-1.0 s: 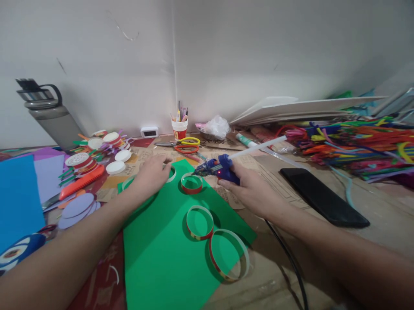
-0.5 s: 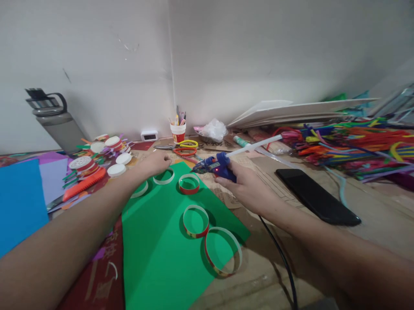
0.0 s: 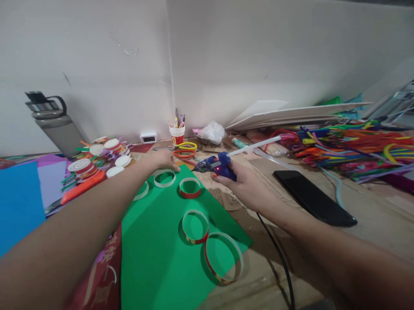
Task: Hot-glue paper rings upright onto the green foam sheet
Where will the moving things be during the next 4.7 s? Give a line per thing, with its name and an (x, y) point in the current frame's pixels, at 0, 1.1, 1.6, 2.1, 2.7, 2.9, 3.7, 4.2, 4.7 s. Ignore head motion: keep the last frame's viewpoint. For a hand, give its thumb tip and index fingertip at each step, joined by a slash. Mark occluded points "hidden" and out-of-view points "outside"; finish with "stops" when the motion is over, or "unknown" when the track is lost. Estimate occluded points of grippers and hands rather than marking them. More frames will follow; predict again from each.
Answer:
green foam sheet: (173, 232) (174, 227) (168, 211) (170, 212) (167, 216) (163, 211) (177, 220) stops
large whitish paper ring: (137, 189) (131, 196) (118, 216) (119, 227) (118, 247) (121, 241) (162, 261) stops
whitish paper ring: (164, 178) (159, 181) (138, 185) (136, 191) (129, 204) (126, 201) (144, 220) stops
red and gold paper ring: (190, 188) (187, 187) (167, 176) (165, 179) (157, 183) (152, 180) (160, 188) stops
red and white paper ring: (195, 226) (199, 223) (192, 187) (193, 186) (187, 185) (179, 180) (185, 185) stops
red and white paper ring: (224, 257) (229, 245) (213, 184) (211, 180) (202, 178) (194, 174) (197, 174) stops
left hand: (179, 172)/(172, 168) (174, 174)/(166, 168) (142, 175)/(136, 170) (143, 177)/(135, 173) (131, 186)/(128, 179) (125, 184)/(122, 177) (130, 204)/(118, 198) (151, 184)/(146, 187) (153, 185)/(148, 185)

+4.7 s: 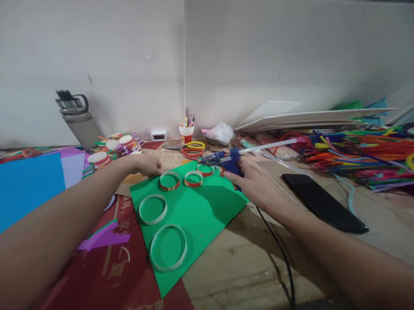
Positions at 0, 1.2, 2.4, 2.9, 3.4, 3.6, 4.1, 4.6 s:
green foam sheet: (184, 212) hidden (175, 202) (167, 202) stops
large whitish paper ring: (168, 247) hidden (201, 231) (187, 232) stops
whitish paper ring: (153, 209) hidden (161, 227) (148, 223) stops
red and gold paper ring: (169, 181) hidden (150, 194) (143, 192) stops
red and white paper ring: (193, 178) hidden (164, 178) (160, 177) (161, 177) (163, 177) (176, 166) (176, 166)
red and white paper ring: (206, 170) hidden (157, 167) (156, 165) (157, 166) (157, 166) (155, 167) (163, 170)

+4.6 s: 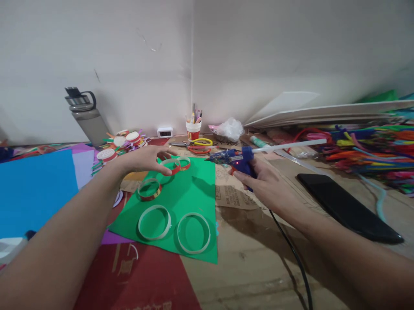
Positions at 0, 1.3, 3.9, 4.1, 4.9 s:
blue hot glue gun: (240, 159) (237, 161) (224, 149) (228, 147) (228, 152)
green foam sheet: (173, 201) (180, 204) (195, 189) stops
large whitish paper ring: (193, 233) (203, 236) (229, 204) (232, 201) (231, 184)
whitish paper ring: (155, 223) (162, 228) (196, 211) (201, 211) (216, 202)
red and gold paper ring: (149, 189) (153, 194) (171, 189) (173, 191) (183, 195)
red and white paper ring: (183, 163) (184, 165) (184, 159) (182, 161) (173, 162)
red and white paper ring: (169, 167) (184, 190) (197, 178) (198, 179) (196, 174)
left hand: (171, 173)/(177, 155) (168, 169)/(167, 158) (172, 159)/(173, 155) (177, 166)/(171, 157) (175, 159)/(175, 156)
right hand: (233, 169)/(231, 163) (229, 171)/(233, 171) (215, 158)/(216, 151) (220, 155)/(220, 149) (219, 161)/(219, 155)

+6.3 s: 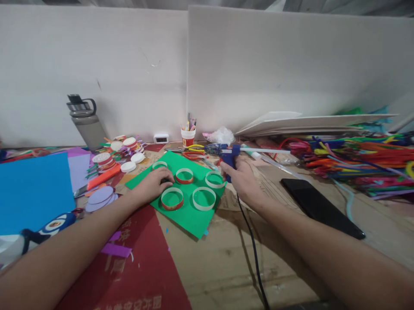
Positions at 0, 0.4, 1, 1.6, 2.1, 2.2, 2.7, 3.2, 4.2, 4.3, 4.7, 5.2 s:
blue hot glue gun: (228, 154) (224, 149) (216, 157) (218, 159) (213, 163) (212, 164) (207, 170) (201, 181) (195, 185) stops
whitish paper ring: (204, 198) (207, 190) stops
left hand: (174, 182)/(174, 184) (175, 179)/(177, 178) (183, 202)/(183, 179) (181, 197)/(180, 181) (179, 202)/(180, 185) stops
right hand: (220, 162)/(222, 161) (217, 156)/(220, 155) (210, 166)/(212, 163) (211, 169)/(210, 162) unknown

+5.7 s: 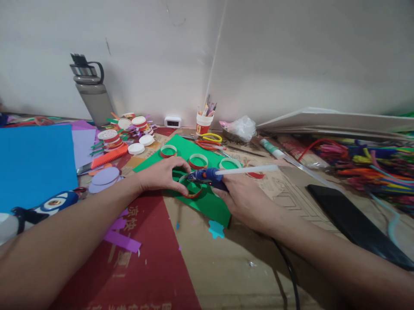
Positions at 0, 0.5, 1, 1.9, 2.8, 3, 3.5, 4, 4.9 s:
right hand: (214, 187)/(211, 182) (212, 187)/(209, 184) (214, 186)/(212, 183) (218, 188)/(214, 183) (218, 188)/(212, 184) (218, 189)/(214, 188) (221, 193)/(216, 194) (221, 189)/(218, 190) (216, 189)/(211, 186)

